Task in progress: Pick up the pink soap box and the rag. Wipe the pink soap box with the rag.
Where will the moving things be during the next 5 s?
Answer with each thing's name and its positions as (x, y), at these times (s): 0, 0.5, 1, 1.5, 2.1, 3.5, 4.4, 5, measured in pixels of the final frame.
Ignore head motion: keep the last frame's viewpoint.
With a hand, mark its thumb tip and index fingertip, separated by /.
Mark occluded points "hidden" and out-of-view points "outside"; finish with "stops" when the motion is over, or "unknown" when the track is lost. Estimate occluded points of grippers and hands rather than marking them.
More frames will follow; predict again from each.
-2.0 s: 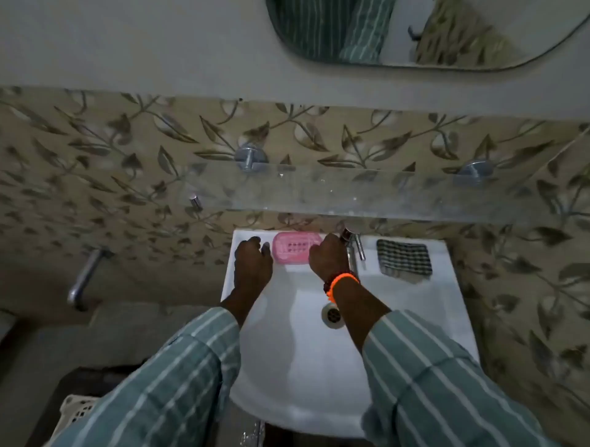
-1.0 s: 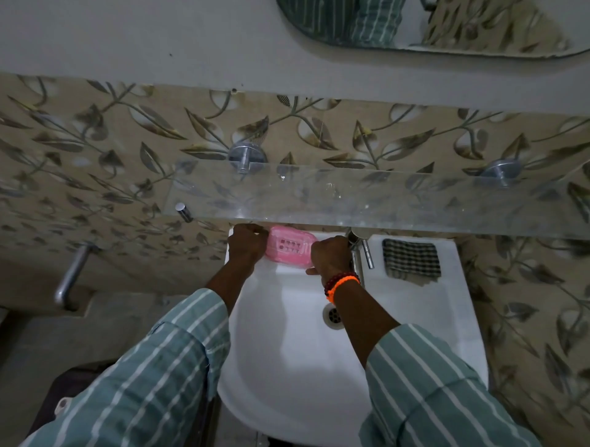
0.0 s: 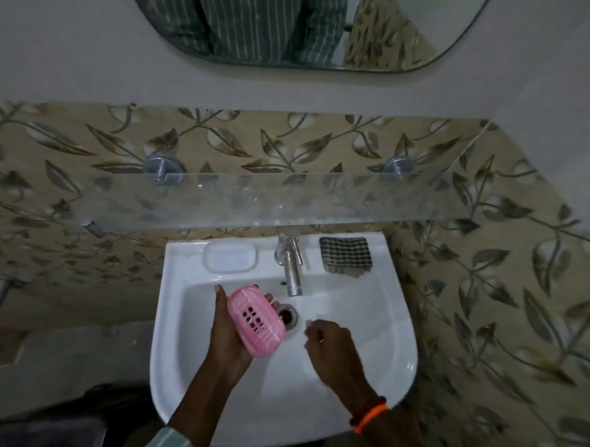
pink soap box: (255, 320) (281, 334) (290, 360) (276, 378) (254, 383) (242, 388) (240, 390) (224, 369)
checkered rag: (346, 254) (355, 250) (379, 292) (297, 357) (264, 364) (256, 378) (265, 390) (245, 426)
left hand: (221, 286)/(260, 290) (248, 295)/(286, 303) (269, 319)/(308, 330) (253, 319)/(300, 335) (238, 319)/(283, 332) (226, 328)/(266, 333) (218, 333)/(255, 335) (203, 306)/(242, 314)
right hand: (312, 326)/(309, 339) (334, 258)/(338, 258) (406, 275)/(402, 278) (284, 356)/(282, 334) (261, 377)/(265, 347) (250, 355)/(253, 345) (246, 370)/(261, 360) (227, 399)/(237, 393)

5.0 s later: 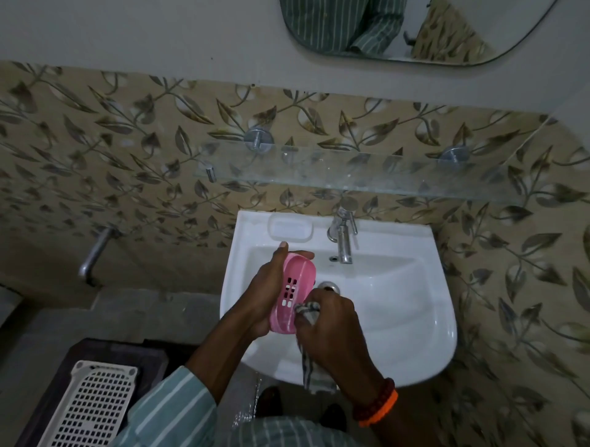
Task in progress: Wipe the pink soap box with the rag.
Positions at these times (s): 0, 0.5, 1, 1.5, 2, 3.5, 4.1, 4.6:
pink soap box: (292, 293) (291, 290) (291, 295) (300, 282) (299, 290) (299, 298) stops
checkered rag: (310, 332) (302, 324) (302, 314) (313, 313) (312, 299) (317, 288) (318, 287) (319, 292)
left hand: (281, 242)/(309, 256) (289, 237)/(314, 254) (298, 239)/(320, 261) (291, 230)/(321, 248) (298, 234)/(324, 262) (289, 244)/(321, 262) (293, 250)/(320, 267) (297, 253)/(326, 268)
right hand: (296, 311)/(303, 309) (299, 320)/(290, 311) (317, 317)/(305, 310) (311, 314)/(306, 297) (318, 306)/(313, 292) (309, 281)/(308, 270) (312, 284)/(312, 272) (318, 264)/(322, 272)

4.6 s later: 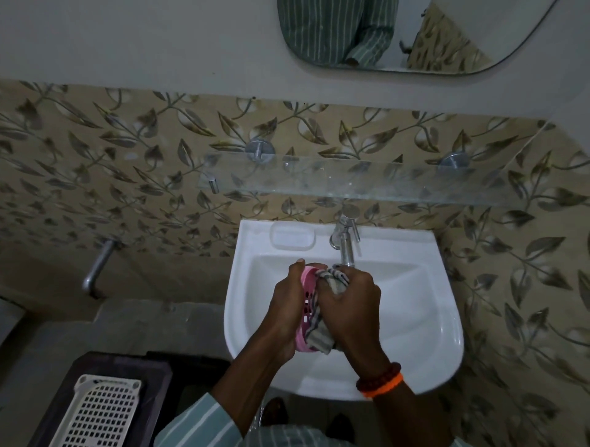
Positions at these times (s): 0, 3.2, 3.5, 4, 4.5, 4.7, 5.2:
pink soap box: (307, 307) (296, 283) (301, 278) (301, 281) (302, 280) (296, 283) (299, 286)
checkered rag: (324, 300) (302, 315) (295, 317) (293, 325) (300, 320) (302, 307) (309, 291)
left hand: (301, 261)/(330, 275) (284, 237)/(318, 246) (288, 240)/(321, 247) (286, 236)/(316, 246) (284, 238)/(316, 245) (275, 242)/(312, 247) (279, 239)/(314, 250)
right hand: (322, 272)/(326, 280) (318, 326)/(314, 315) (301, 333)/(299, 314) (309, 334)/(300, 325) (300, 326)/(304, 310) (308, 308)/(310, 294) (309, 297)/(311, 277)

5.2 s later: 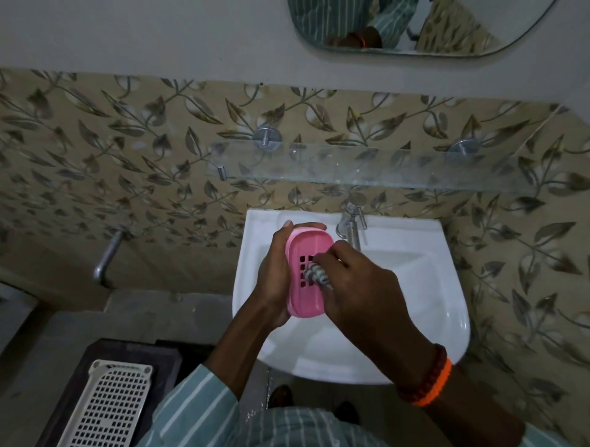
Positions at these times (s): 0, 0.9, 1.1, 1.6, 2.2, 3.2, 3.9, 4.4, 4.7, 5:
pink soap box: (307, 272) (307, 272) (312, 271) (315, 287) (307, 297) (317, 280) (333, 298) (328, 266) (325, 291) (328, 293)
checkered rag: (317, 276) (320, 316) (322, 319) (335, 291) (325, 299) (324, 291) (358, 273) (331, 301) (364, 303) (389, 277)
left hand: (287, 225)/(322, 236) (301, 216)/(318, 241) (304, 216)/(321, 237) (309, 234)/(330, 258) (305, 249)/(334, 263) (314, 247)/(349, 261) (316, 244)/(357, 259) (311, 228)/(349, 241) (297, 231)/(343, 249) (308, 237)/(353, 250)
right hand: (317, 281)/(319, 262) (317, 313)/(303, 298) (312, 317)/(298, 301) (328, 295)/(332, 289) (318, 277)/(317, 268) (321, 283)/(322, 263) (346, 285)/(357, 266) (313, 296)/(321, 268) (346, 297)/(353, 287) (385, 279)/(370, 248)

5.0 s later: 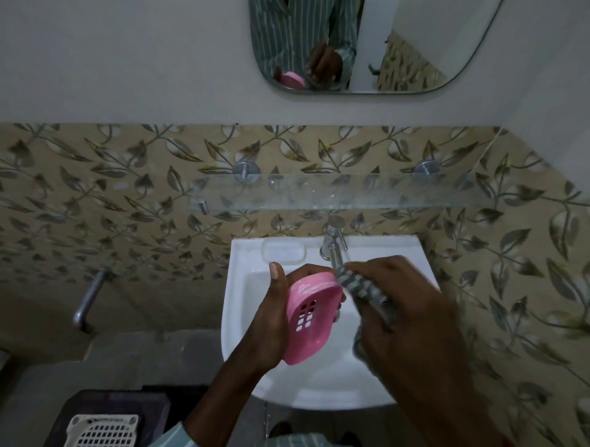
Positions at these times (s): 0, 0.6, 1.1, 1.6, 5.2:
pink soap box: (311, 316) (317, 316) (322, 311) (321, 332) (333, 302)
checkered rag: (365, 295) (335, 326) (368, 300) (341, 327) (366, 306)
left hand: (287, 263)/(333, 272) (304, 260)/(351, 271) (308, 265)/(357, 275) (322, 265)/(361, 288) (326, 303)/(345, 277)
right hand: (363, 297)/(346, 269) (334, 330)/(327, 296) (370, 298)/(351, 270) (346, 326)/(328, 291) (360, 321)/(360, 268)

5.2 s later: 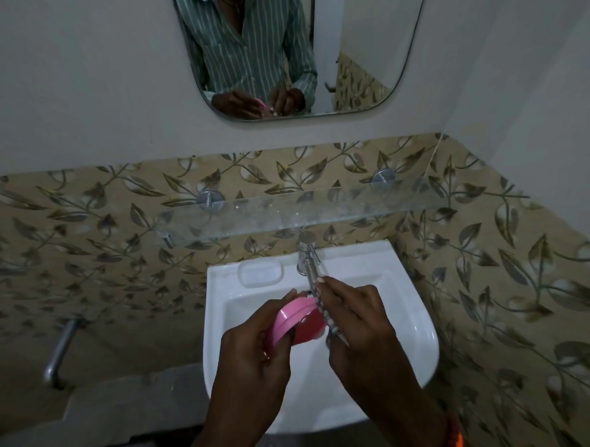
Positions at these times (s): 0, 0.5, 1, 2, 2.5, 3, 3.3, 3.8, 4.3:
pink soap box: (296, 323) (284, 317) (286, 319) (293, 311) (296, 314) (299, 315) (290, 329) (304, 327) (303, 330)
checkered rag: (331, 321) (305, 346) (303, 344) (320, 300) (326, 300) (328, 289) (308, 345) (344, 321) (340, 325)
left hand: (290, 324)/(304, 296) (288, 316)/(296, 295) (294, 322)/(305, 299) (289, 323)/(292, 292) (288, 331)/(296, 301) (302, 335)/(299, 294) (326, 326)/(334, 315) (320, 345)/(324, 330) (324, 350)/(327, 339)
right hand: (328, 336)/(320, 284) (314, 326)/(299, 285) (310, 333)/(299, 287) (320, 326)/(317, 274) (323, 320)/(318, 293) (333, 290)/(323, 266) (314, 322)/(298, 291) (335, 324)/(318, 303) (330, 325)/(315, 310)

